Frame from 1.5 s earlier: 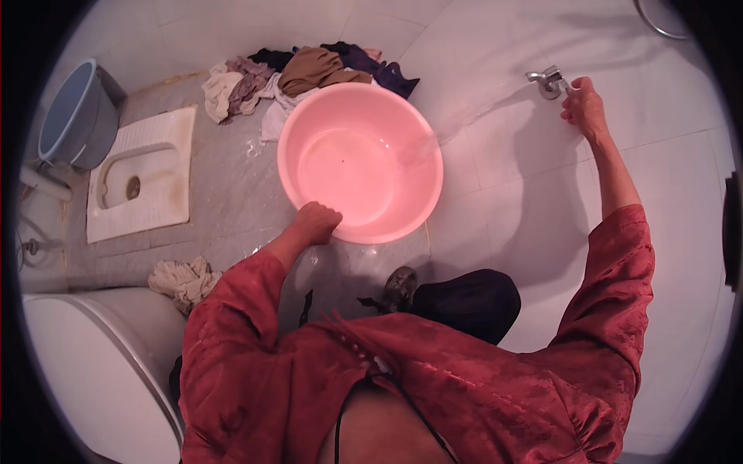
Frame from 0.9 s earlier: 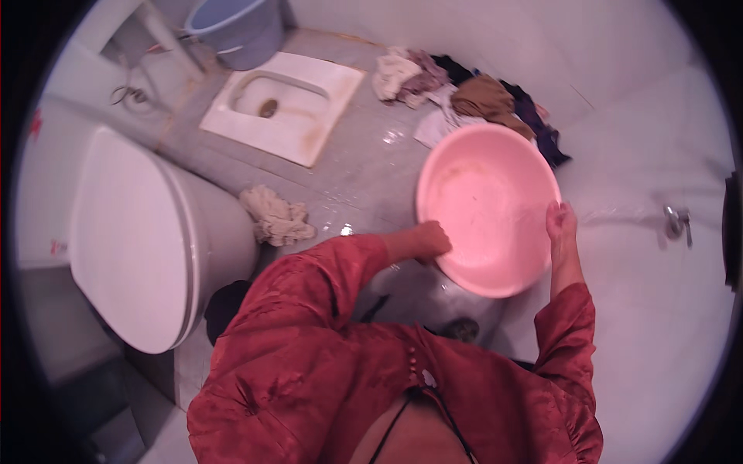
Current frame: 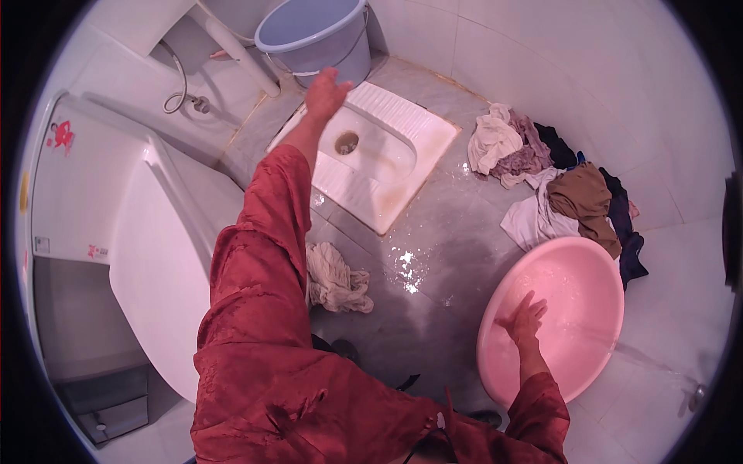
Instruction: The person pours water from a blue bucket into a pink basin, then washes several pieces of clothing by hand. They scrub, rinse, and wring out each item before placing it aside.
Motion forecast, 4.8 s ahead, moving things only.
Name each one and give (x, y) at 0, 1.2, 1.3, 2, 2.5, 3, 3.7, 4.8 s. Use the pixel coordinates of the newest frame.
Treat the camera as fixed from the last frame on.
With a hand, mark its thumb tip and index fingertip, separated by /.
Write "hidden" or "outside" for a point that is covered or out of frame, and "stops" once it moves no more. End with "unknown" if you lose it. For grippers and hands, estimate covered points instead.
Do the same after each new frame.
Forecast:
blue plastic bucket: (317, 41) (342, 64) (357, 79) (495, 289) (494, 298) (517, 287) (475, 299) (423, 258)
left hand: (350, 84)/(336, 74) (333, 60)/(321, 53) (341, 55)/(328, 47) (431, 338)/(467, 303) (564, 379)/(604, 367) (591, 377)/(612, 362) (555, 342)/(592, 310) (378, 247)/(372, 217)
right hand: (497, 322)/(534, 293) (494, 325)/(532, 294) (493, 323)/(531, 293) (550, 279)/(545, 264) (497, 298)/(497, 288) (500, 317)/(491, 307) (537, 302)/(525, 290) (531, 255)/(525, 266)

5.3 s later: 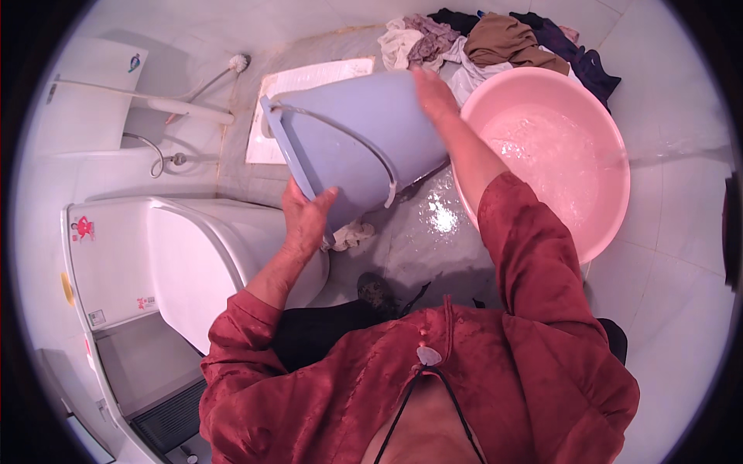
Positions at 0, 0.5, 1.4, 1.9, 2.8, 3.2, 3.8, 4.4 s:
blue plastic bucket: (358, 142) (354, 140) (338, 166) (336, 165) (354, 163) (359, 169) (348, 166) (341, 170)
left hand: (333, 192)/(321, 169) (344, 227)/(342, 203) (334, 235)/(337, 220) (358, 252)/(357, 227) (308, 143)/(303, 132) (304, 182)/(305, 164) (311, 203)/(304, 170) (309, 211)/(302, 182)
right hand: (414, 69)/(424, 72) (371, 90)/(378, 79) (374, 107)/(394, 97) (382, 113)/(392, 98) (424, 129)/(417, 119) (535, 155)/(526, 157) (355, 108)/(368, 88) (357, 104)/(385, 88)

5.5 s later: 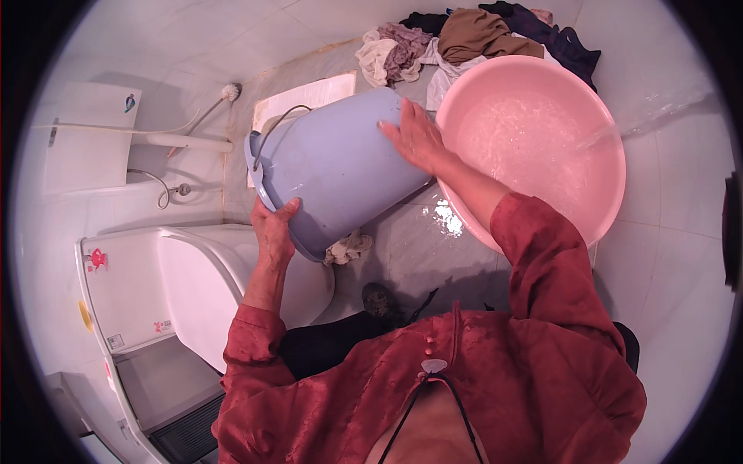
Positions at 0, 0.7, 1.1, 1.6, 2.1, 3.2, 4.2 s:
left hand: (297, 199)/(282, 181) (294, 203)/(280, 183) (298, 203)/(284, 185) (299, 202)/(287, 185) (292, 209)/(279, 192) (286, 189)/(274, 174) (298, 191)/(289, 166)
right hand: (378, 129)/(402, 111) (380, 146)/(397, 124) (370, 149)/(385, 131) (384, 125)/(398, 104) (374, 149)/(394, 114) (533, 143)/(526, 144) (298, 143)/(302, 114)

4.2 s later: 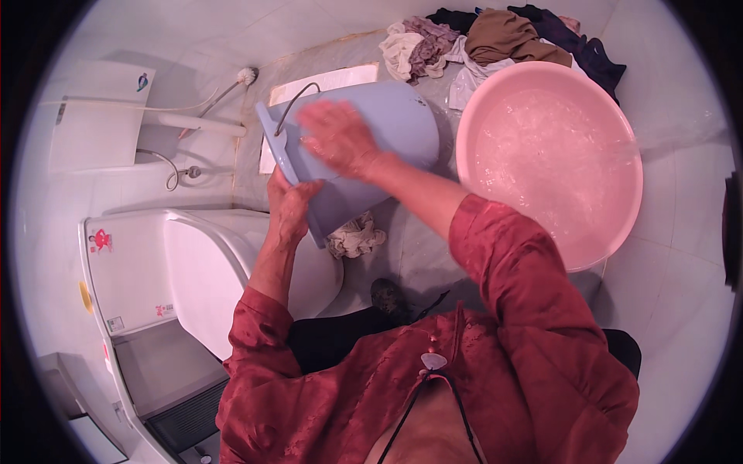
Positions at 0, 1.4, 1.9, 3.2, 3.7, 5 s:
blue plastic bucket: (348, 153) (345, 156) (352, 150) (364, 152) (341, 151) (355, 150)
left hand: (319, 178)/(311, 151) (314, 191)/(305, 163) (314, 194)/(306, 164) (330, 212)/(325, 187) (353, 228)/(352, 194) (304, 183)/(299, 160)
right hand: (321, 128)/(327, 98) (415, 146)/(413, 130) (428, 133)/(427, 115) (323, 151)/(317, 119) (336, 104)/(340, 86) (535, 127)/(529, 129)

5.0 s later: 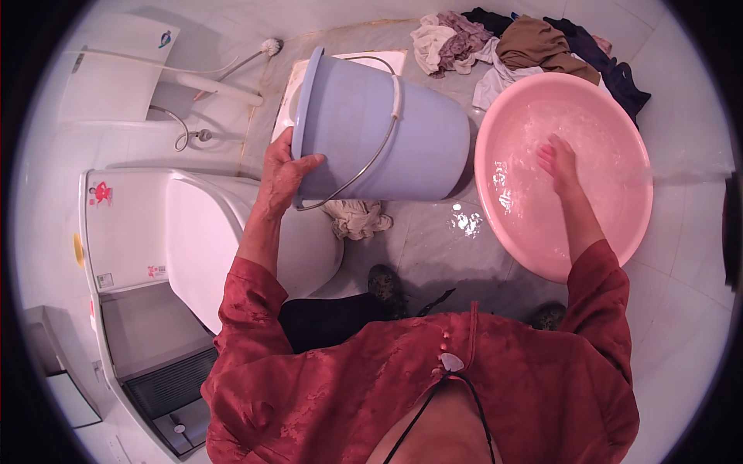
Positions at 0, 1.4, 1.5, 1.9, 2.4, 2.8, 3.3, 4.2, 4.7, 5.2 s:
blue plastic bucket: (377, 130) (374, 134) (382, 133) (385, 135) (385, 129) (381, 131) (388, 124) (354, 108) (367, 94) (411, 102)
left hand: (321, 156)/(319, 132) (327, 145)/(326, 115) (330, 143)/(330, 112) (333, 142)/(333, 112) (333, 131)/(332, 101) (334, 121)/(331, 99) (333, 104)/(328, 85) (333, 154)/(332, 127) (315, 146)/(321, 143) (335, 128)/(333, 121)
right hand: (554, 136)/(548, 138) (386, 154)/(377, 135) (486, 137)/(485, 122) (556, 148)/(546, 145) (413, 103)/(434, 82) (580, 169)/(573, 169) (324, 112)/(315, 93) (448, 87)/(434, 84) (588, 165)/(580, 165) (535, 119)/(530, 116)

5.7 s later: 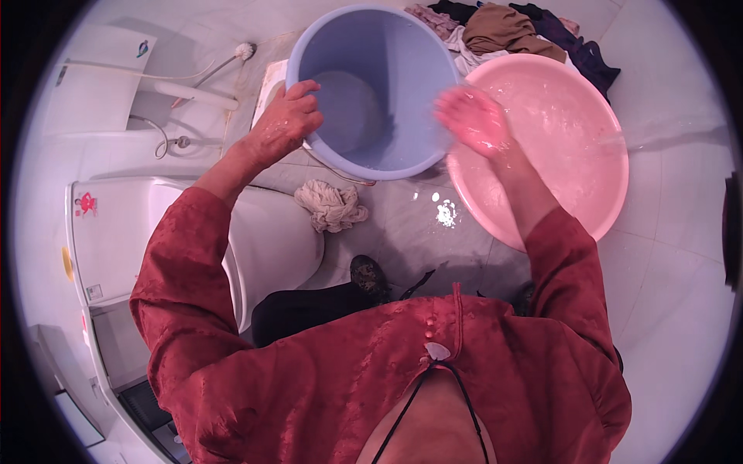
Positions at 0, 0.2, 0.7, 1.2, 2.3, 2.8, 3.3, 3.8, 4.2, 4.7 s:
blue plastic bucket: (371, 94) (374, 111) (364, 123) (364, 115) (366, 116) (367, 140) (356, 137) stops
left hand: (310, 126)/(310, 121) (299, 123)/(297, 123) (317, 97)/(324, 67) (336, 83)/(328, 56) (308, 78)/(299, 52) (304, 160)/(299, 101) (307, 163)/(296, 110) stops
right hand: (478, 94)/(461, 95) (370, 136)/(356, 138) (531, 175)/(533, 151) unknown

